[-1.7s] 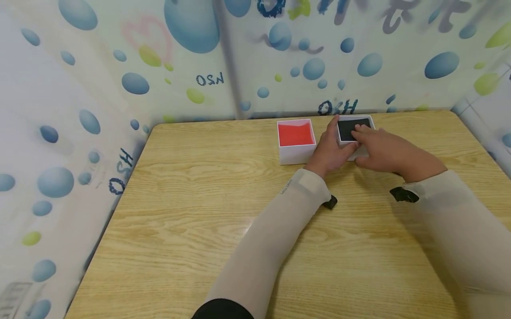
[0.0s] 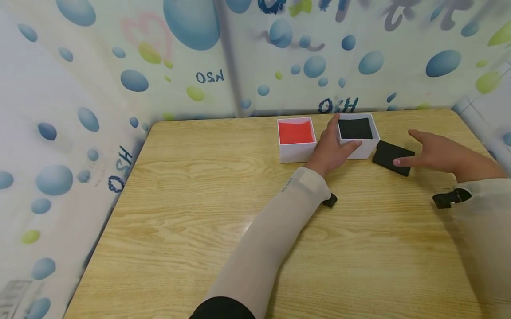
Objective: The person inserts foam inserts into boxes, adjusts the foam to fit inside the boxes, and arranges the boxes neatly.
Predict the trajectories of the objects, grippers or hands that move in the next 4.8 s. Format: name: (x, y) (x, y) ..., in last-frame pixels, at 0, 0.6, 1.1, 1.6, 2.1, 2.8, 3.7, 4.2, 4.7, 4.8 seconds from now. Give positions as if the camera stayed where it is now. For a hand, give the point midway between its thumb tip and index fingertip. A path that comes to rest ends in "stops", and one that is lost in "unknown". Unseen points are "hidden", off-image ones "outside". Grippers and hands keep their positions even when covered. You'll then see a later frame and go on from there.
black foam insert: (394, 158) (393, 157) (393, 158) (392, 158) (394, 156) (395, 155) (407, 130) (388, 120) (365, 123) (363, 124)
right hand: (400, 145) (400, 162) (400, 164) (401, 165) (403, 160) (400, 159) (412, 131) (393, 122) (372, 122) (370, 121)

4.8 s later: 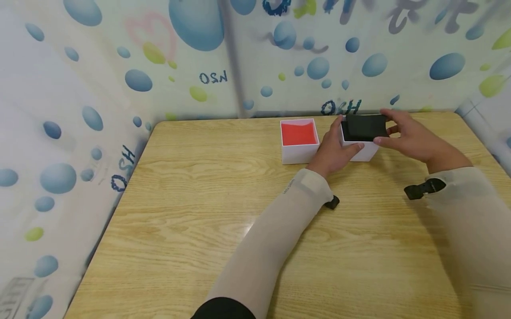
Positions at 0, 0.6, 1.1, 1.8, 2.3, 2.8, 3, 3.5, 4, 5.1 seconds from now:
right hand: (373, 124) (366, 124) (364, 131) (356, 142) (354, 148) (350, 147) stops

